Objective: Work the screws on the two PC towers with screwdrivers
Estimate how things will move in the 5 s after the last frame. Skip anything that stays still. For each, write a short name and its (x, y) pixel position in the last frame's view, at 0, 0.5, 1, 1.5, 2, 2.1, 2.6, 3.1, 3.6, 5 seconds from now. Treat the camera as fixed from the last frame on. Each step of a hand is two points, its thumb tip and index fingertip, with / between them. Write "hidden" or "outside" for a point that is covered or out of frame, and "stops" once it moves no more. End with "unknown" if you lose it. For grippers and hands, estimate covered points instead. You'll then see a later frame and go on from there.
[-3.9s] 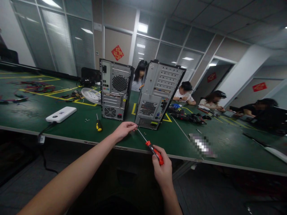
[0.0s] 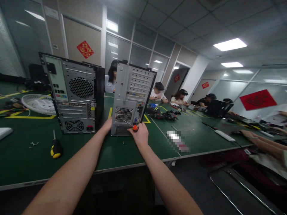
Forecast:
red and black screwdriver: (135, 128) (136, 128) (135, 127) (135, 127) (135, 126) (135, 126) (135, 127) (135, 127) (139, 129) (125, 147)
right hand: (129, 129)/(135, 130) (130, 126)/(136, 129) (129, 126)/(136, 129) (128, 126)/(136, 129) (128, 125)/(136, 128) (128, 125)/(136, 128) (129, 125)/(136, 129) (128, 125)/(136, 129) (133, 125)/(139, 131) (125, 152)/(126, 149)

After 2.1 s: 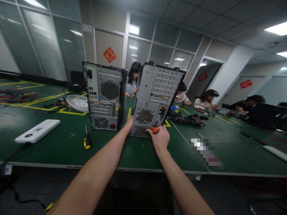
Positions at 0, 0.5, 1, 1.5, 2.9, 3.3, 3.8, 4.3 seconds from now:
red and black screwdriver: (154, 129) (155, 130) (155, 130) (159, 132) (145, 150) stops
right hand: (148, 127)/(155, 132) (148, 127)/(155, 132) (148, 127)/(155, 132) (154, 128)/(159, 135) (145, 155)/(146, 153) stops

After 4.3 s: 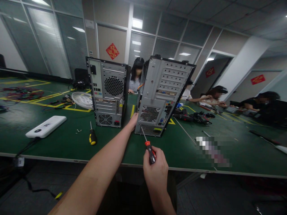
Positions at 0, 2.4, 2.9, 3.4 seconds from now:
right hand: (149, 151)/(149, 149) (144, 155)/(142, 149) (144, 152)/(142, 145) (142, 154)/(142, 147)

